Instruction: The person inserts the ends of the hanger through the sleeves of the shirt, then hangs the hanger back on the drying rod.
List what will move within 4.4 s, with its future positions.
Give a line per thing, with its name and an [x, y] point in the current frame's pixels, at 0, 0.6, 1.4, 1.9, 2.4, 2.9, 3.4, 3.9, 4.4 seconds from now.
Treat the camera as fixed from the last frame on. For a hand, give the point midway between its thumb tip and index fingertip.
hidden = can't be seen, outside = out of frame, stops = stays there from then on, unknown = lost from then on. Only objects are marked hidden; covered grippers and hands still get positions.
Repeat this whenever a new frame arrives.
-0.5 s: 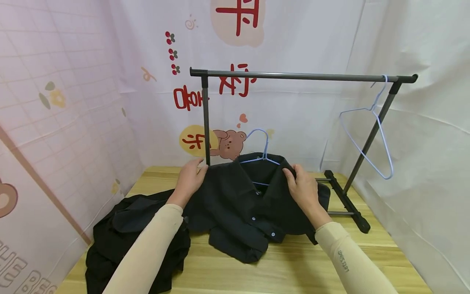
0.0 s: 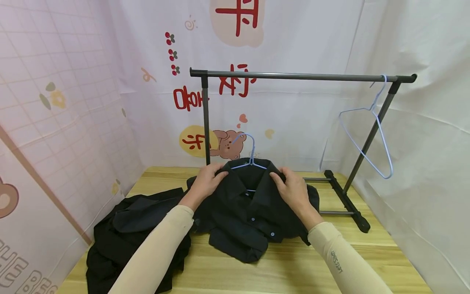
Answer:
dark button-up shirt: [250, 209] [242, 204] [236, 198] [238, 195] [238, 193] [233, 194] [236, 200] [239, 208] [242, 212]
light blue wire hanger: [251, 163] [232, 155] [216, 141] [208, 138] [203, 135] [197, 138] [215, 145] [235, 159] [236, 166]
left hand: [228, 172] [210, 165] [195, 158] [190, 155] [187, 156] [181, 157] [195, 160] [212, 167] [214, 175]
right hand: [275, 176] [285, 178] [294, 187] [309, 182] [299, 199] [335, 186] [311, 180] [284, 177] [276, 195]

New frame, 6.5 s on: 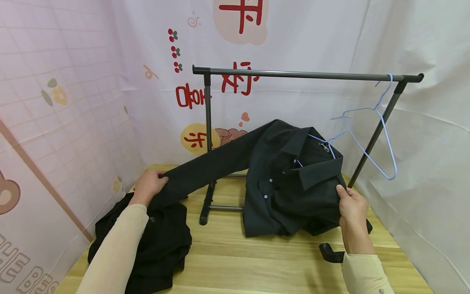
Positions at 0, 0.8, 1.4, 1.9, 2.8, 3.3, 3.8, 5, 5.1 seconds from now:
dark button-up shirt: [283, 185] [283, 187] [280, 187] [281, 187] [268, 193] stops
light blue wire hanger: [328, 142] [325, 144] [321, 146] [321, 145] [327, 146] [331, 148] [332, 153] [337, 154] [336, 154]
left hand: [164, 179] [157, 170] [238, 207] [241, 207] [185, 184] [172, 176] [187, 208] [230, 211] [239, 218]
right hand: [339, 187] [333, 190] [329, 190] [329, 190] [333, 190] [335, 192] [336, 196] stops

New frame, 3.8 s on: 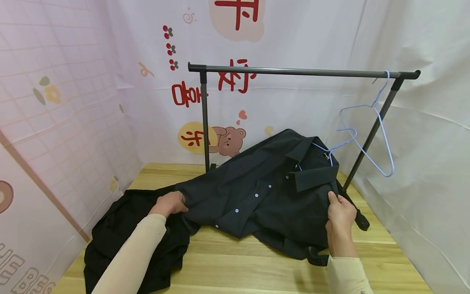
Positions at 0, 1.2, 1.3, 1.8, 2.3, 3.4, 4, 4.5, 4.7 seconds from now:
light blue wire hanger: [329, 151] [335, 152] [334, 152] [334, 151] [334, 152] [340, 156] stops
left hand: [184, 207] [227, 210] [237, 216] [267, 245] [276, 253] [224, 223] [213, 212] [210, 215] [203, 225]

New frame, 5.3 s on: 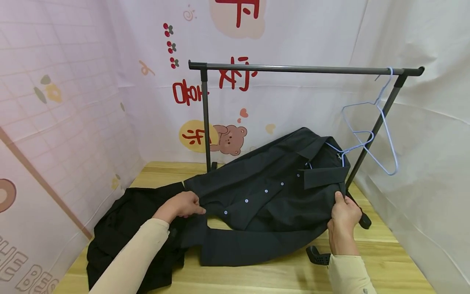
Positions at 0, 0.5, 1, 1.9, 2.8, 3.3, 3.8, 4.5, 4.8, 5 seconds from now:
light blue wire hanger: [343, 153] [343, 151] [345, 152] [343, 151] [340, 152] [337, 151] [336, 151] [335, 149] [333, 149] [330, 147]
left hand: [198, 215] [221, 215] [217, 190] [202, 206] [191, 198] [203, 201] unknown

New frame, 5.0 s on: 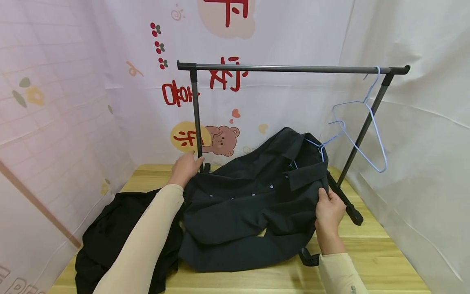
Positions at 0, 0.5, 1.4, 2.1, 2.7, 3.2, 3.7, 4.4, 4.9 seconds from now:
dark button-up shirt: [258, 200] [257, 199] [261, 195] [264, 205] [267, 207] [299, 204] [321, 194] [339, 177] [340, 184]
light blue wire hanger: [321, 146] [313, 138] [324, 132] [331, 158] [342, 165] [373, 150] [392, 121] [396, 81] [375, 105]
left hand: [198, 156] [200, 144] stops
right hand: [322, 192] [319, 186] [331, 181] [338, 201] [348, 207] [380, 199] [413, 173] [425, 135] [409, 144]

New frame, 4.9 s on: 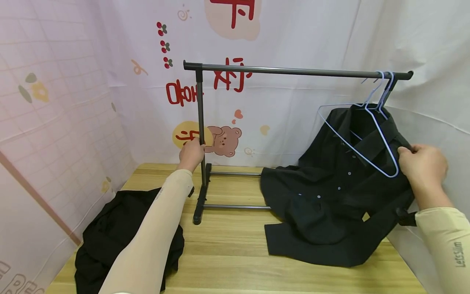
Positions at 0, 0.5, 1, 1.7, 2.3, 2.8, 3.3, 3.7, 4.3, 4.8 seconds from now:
black crumpled garment: [122, 237] [122, 237] [122, 237] [122, 237] [144, 237] [147, 240] [163, 238] [193, 211] [226, 210] [230, 213]
left hand: [203, 145] [203, 145] [203, 150] [176, 175] [131, 204] [129, 230] [152, 214] [188, 186] [232, 168] [238, 184]
right hand: [411, 148] [422, 136] [401, 125] [273, 173] [176, 238] [165, 267] [192, 233] [224, 183] [242, 158] [245, 170]

